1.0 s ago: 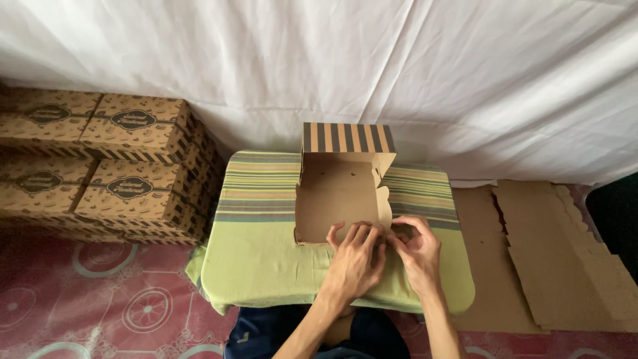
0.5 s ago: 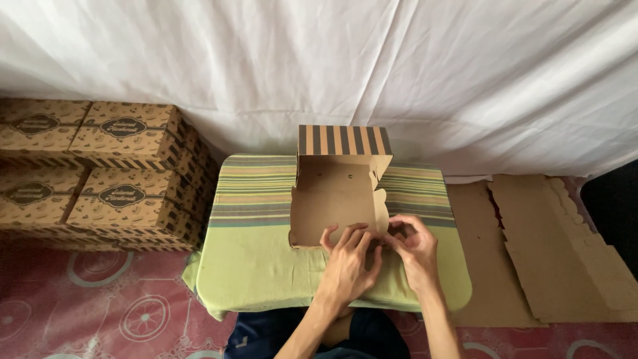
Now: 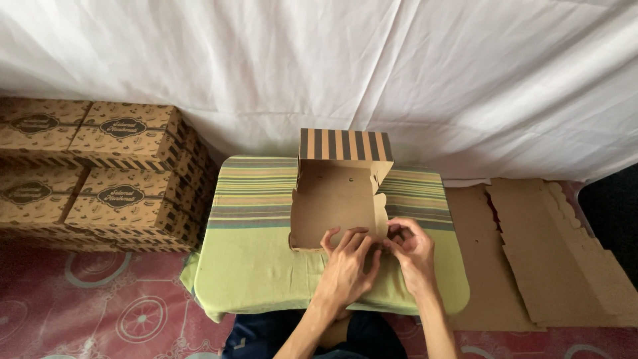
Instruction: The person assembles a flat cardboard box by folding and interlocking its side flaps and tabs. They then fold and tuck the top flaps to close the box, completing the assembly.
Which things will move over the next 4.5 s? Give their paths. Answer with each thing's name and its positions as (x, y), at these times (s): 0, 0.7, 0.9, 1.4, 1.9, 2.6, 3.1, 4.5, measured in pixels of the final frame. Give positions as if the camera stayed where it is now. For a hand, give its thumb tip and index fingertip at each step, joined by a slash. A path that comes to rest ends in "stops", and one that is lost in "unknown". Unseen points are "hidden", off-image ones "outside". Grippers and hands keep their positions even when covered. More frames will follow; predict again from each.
striped brown cardboard box: (340, 191) (341, 191) (341, 191) (339, 191) (339, 190) (340, 191) (347, 190) (370, 191)
left hand: (378, 252)/(374, 251) (375, 253)/(381, 250) (375, 250)/(378, 249) (373, 249)/(377, 246) (372, 249)/(372, 253) (370, 244)/(372, 241) (306, 257)/(305, 248) (292, 233)/(287, 229)
right hand: (380, 244)/(387, 224) (386, 236)/(393, 226) (387, 235)/(392, 226) (385, 241)/(386, 227) (382, 240)/(385, 226) (376, 247)/(378, 251) (379, 244)/(387, 246) (399, 234)/(419, 208)

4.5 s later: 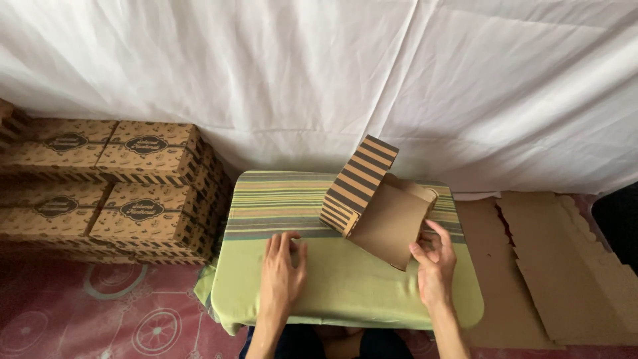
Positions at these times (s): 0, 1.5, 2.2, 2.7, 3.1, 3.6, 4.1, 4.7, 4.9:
striped brown cardboard box: (379, 204) (345, 230) (356, 235) (358, 230) (356, 230) (357, 231) (358, 229) (355, 233) (355, 235)
left hand: (303, 245)/(299, 241) (322, 258)/(295, 227) (325, 256)/(302, 227) (322, 255)/(302, 231) (320, 254)/(302, 226) (325, 255)/(306, 226) (329, 256)/(308, 225) (332, 260)/(296, 227) (337, 269)/(313, 232)
right hand: (409, 247)/(428, 221) (362, 240)/(351, 216) (397, 247)/(405, 225) (404, 233)/(410, 211) (406, 235)/(405, 216) (405, 236)/(404, 218) (406, 232)/(403, 216) (405, 243)/(401, 227) (403, 264)/(401, 244)

